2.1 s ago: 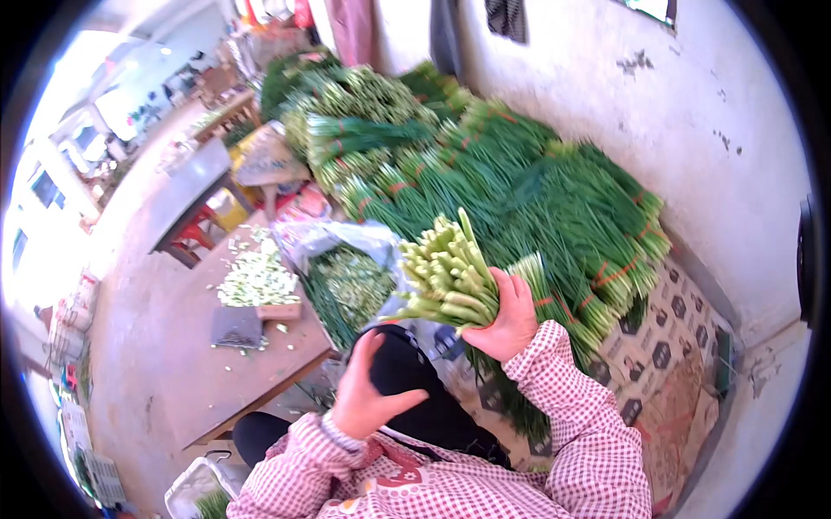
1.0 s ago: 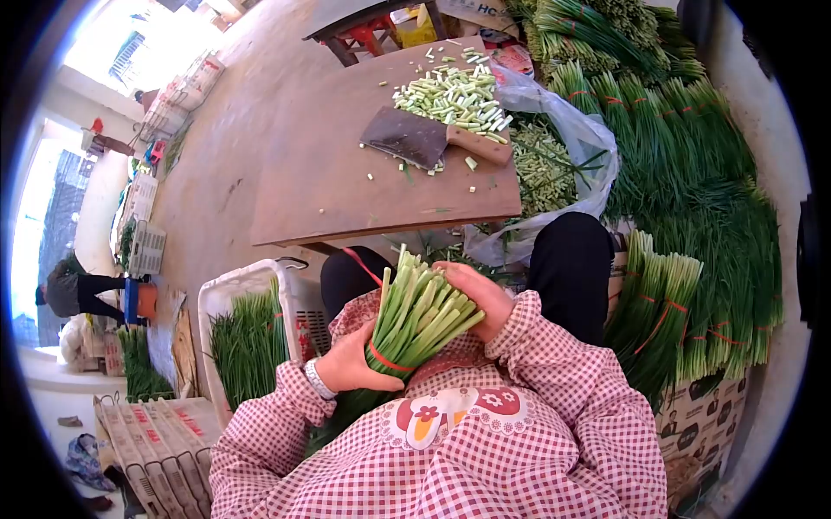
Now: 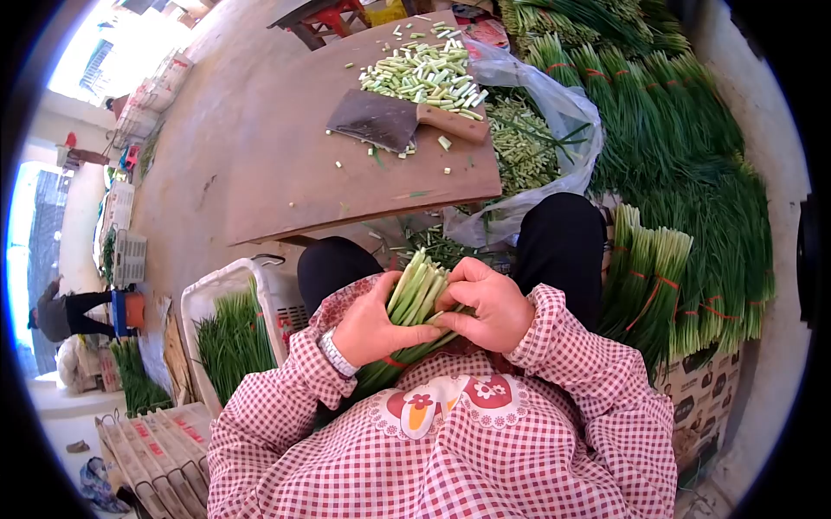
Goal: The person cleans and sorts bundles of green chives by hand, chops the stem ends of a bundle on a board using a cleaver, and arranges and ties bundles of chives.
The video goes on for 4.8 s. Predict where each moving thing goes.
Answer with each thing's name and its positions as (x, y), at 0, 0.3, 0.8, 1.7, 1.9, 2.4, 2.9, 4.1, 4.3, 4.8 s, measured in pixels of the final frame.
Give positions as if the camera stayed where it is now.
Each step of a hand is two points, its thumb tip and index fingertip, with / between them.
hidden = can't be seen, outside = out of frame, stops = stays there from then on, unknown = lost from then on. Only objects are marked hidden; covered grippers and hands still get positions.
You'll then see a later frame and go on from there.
chive bundle tied with red string: (403, 335) (405, 337) (405, 340) (414, 347) (416, 348) (419, 343) (418, 340) (422, 333) (418, 334) (369, 339)
left hand: (433, 338)/(409, 276) (422, 316)/(416, 278) (417, 316)/(418, 280) (425, 330)/(430, 289) (427, 329)/(429, 287) (427, 326)/(427, 288) (421, 329)/(421, 288) (437, 361)/(421, 289) (431, 356)/(421, 286) (384, 323)/(397, 277)
right hand: (445, 326)/(443, 311) (454, 316)/(454, 304) (449, 296)/(440, 283) (451, 318)/(447, 312) (457, 322)/(451, 314) (462, 319)/(463, 305) (453, 317)/(468, 306) (451, 318)/(451, 298) (452, 309)/(452, 293) (429, 303)/(421, 290)

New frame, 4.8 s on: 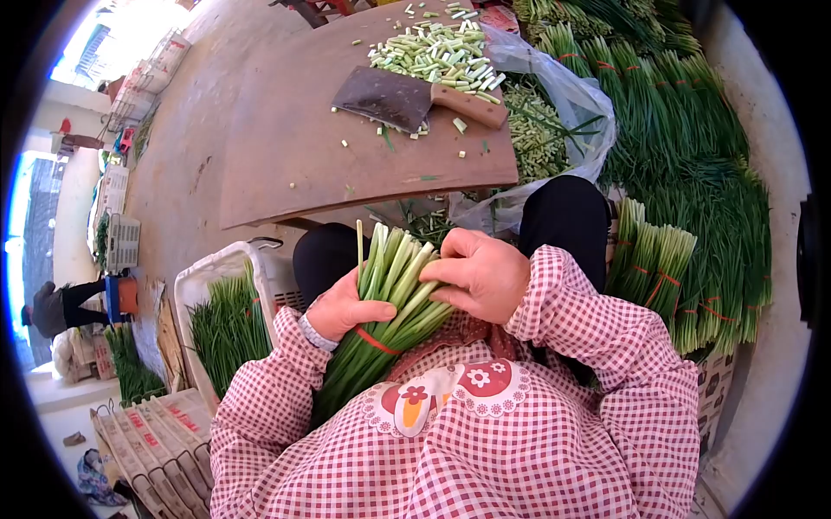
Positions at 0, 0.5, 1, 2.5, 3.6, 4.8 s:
chive bundle tied with red string: (379, 331) (389, 332) (364, 321) (245, 194) (240, 210) (251, 213)
cleaver with wooden handle: (406, 100) (406, 100) (406, 100) (396, 101) (353, 110) (335, 120)
left hand: (395, 314)/(407, 264) (405, 322)/(413, 266) (383, 350)/(336, 263) (330, 191)/(295, 119) (325, 167)/(306, 139) (323, 160)/(313, 140)
right hand: (443, 294)/(436, 279) (460, 300)/(449, 273) (426, 217)/(375, 236) (444, 119)/(440, 102) (379, 124)/(376, 103) (360, 137)/(355, 104)

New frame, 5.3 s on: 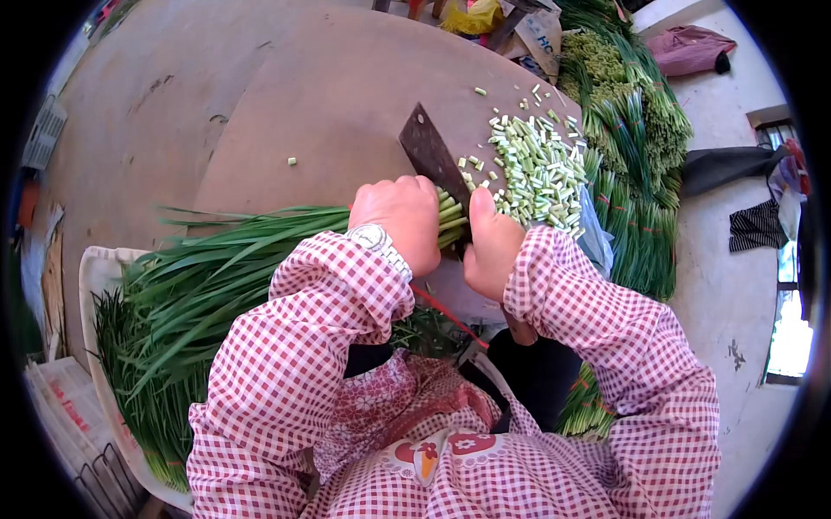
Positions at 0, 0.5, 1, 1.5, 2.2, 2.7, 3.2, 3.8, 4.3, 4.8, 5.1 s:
chive bundle tied with red string: (273, 253) (273, 274) (351, 369) (357, 433) (389, 460) (430, 410) (428, 496) outside (412, 441) (434, 417) (370, 395)
cleaver with wooden handle: (448, 182) (453, 159) (505, 196) stops
left hand: (419, 244)/(411, 205) (422, 268)/(420, 214) (415, 455)/(434, 444) (362, 465)/(365, 409) (309, 497)/(441, 406) (330, 485)/(433, 343) outside outside/(330, 494) (405, 508)/(361, 441) (416, 463)/(404, 421) (351, 440)/(349, 399)
right hand: (476, 249)/(481, 214) (470, 202)/(483, 176) (444, 385)/(401, 371) (454, 482)/(421, 419) (529, 446)/(509, 425) (603, 486)/(624, 468) (598, 507)/(598, 497) (445, 509)/(397, 482) (437, 460)/(406, 425) (454, 456)/(428, 428) (470, 424)/(450, 389)

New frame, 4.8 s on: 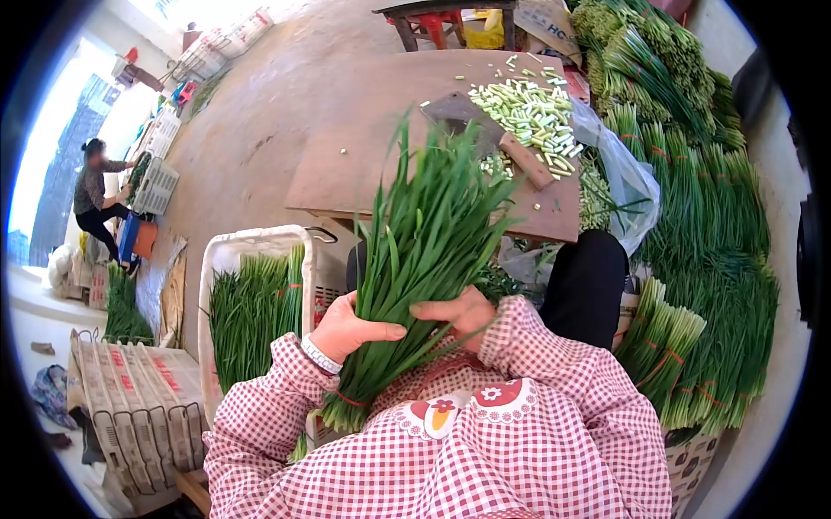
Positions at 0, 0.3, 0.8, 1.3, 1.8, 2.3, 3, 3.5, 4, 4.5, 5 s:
chive bundle tied with red string: (409, 279) (377, 278) (377, 276) (376, 282) (379, 279) (384, 285) (396, 277) (398, 276) (401, 274) (402, 275) (411, 283)
left hand: (397, 333)/(397, 296) (354, 309)/(364, 284) (349, 294)/(365, 280) (353, 296)/(363, 278) (348, 289)/(366, 284) (363, 291)/(374, 280) (384, 293)/(383, 277) (395, 296)/(384, 279) (389, 289)/(382, 277) (386, 285)/(382, 279) (405, 301)/(389, 284)
right hand: (419, 312)/(405, 290) (461, 310)/(458, 293) (468, 305)/(465, 276) (438, 337)/(444, 332) (430, 289)/(423, 267) (426, 318)/(426, 295) (514, 264)/(508, 264) (404, 331)/(404, 319) (399, 342)/(401, 334) (481, 309)/(473, 308) (436, 238)/(437, 219)

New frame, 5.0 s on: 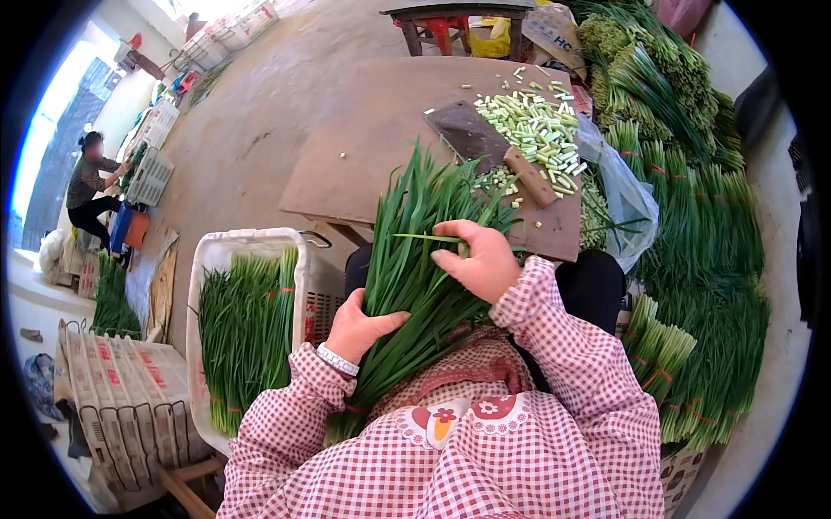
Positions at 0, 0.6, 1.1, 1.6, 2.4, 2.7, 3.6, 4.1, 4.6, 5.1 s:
chive bundle tied with red string: (409, 296) (414, 296) (428, 307) (363, 293) (374, 312) (363, 315) (445, 334) (388, 314) (381, 308) (398, 327)
left hand: (402, 314)/(386, 295) (407, 323)/(383, 300) (420, 338)/(387, 315) (341, 320)/(335, 299) (346, 314)/(347, 297) (324, 309)/(325, 289) (395, 372)/(397, 333) (362, 340)/(359, 314) (343, 325)/(346, 302) (354, 432)/(332, 375)
right hand: (439, 254)/(439, 233) (467, 213)/(469, 213) (432, 220)/(423, 211) (543, 289)/(534, 258) (435, 322)/(427, 309) (444, 292)/(420, 298) (451, 317)/(433, 304) (422, 322)/(412, 296) (508, 261)/(477, 262) (558, 224)/(552, 209)

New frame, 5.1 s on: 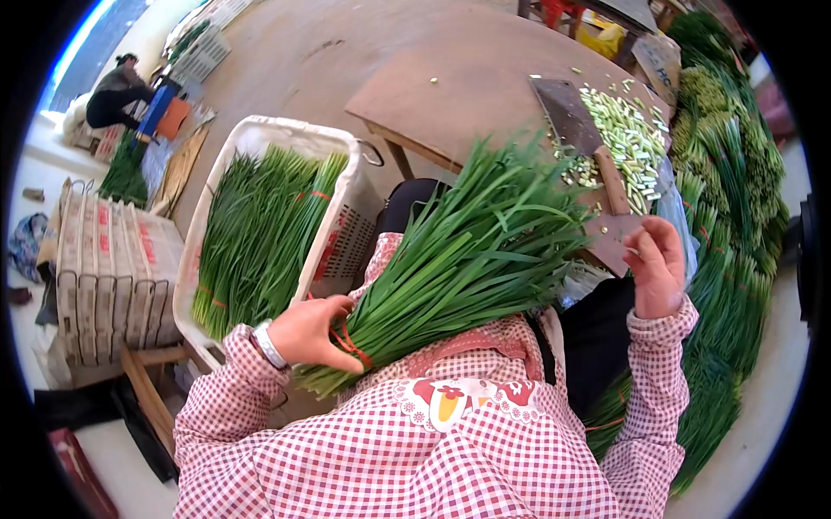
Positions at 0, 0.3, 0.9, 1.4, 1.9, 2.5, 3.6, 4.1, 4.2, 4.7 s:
chive bundle tied with red string: (441, 272) (414, 335) (494, 191) (542, 214) (525, 199) (544, 251) (502, 212) (511, 204) (513, 197) (644, 213)
single chive stalk: hidden hidden (528, 52) (593, 134) (556, 116) (724, 184) (551, 357) hidden hidden hidden
left hand: (357, 370)/(350, 299) (343, 371)/(348, 313) (408, 283)/(390, 159) (536, 260)/(551, 188) (515, 250)/(520, 179) (527, 302)/(552, 231) (460, 186)/(488, 154) (481, 193)/(490, 145) (512, 202)/(501, 143) (627, 293)/(607, 164)
right hand: (638, 238)/(638, 221) (384, 309)/(367, 259) (508, 270)/(496, 152) (664, 230)/(680, 223) (585, 311)/(582, 295) (761, 156)/(751, 152) (565, 380)/(568, 365) (711, 201)/(729, 180) (694, 202)/(701, 167) (621, 242)/(644, 162)

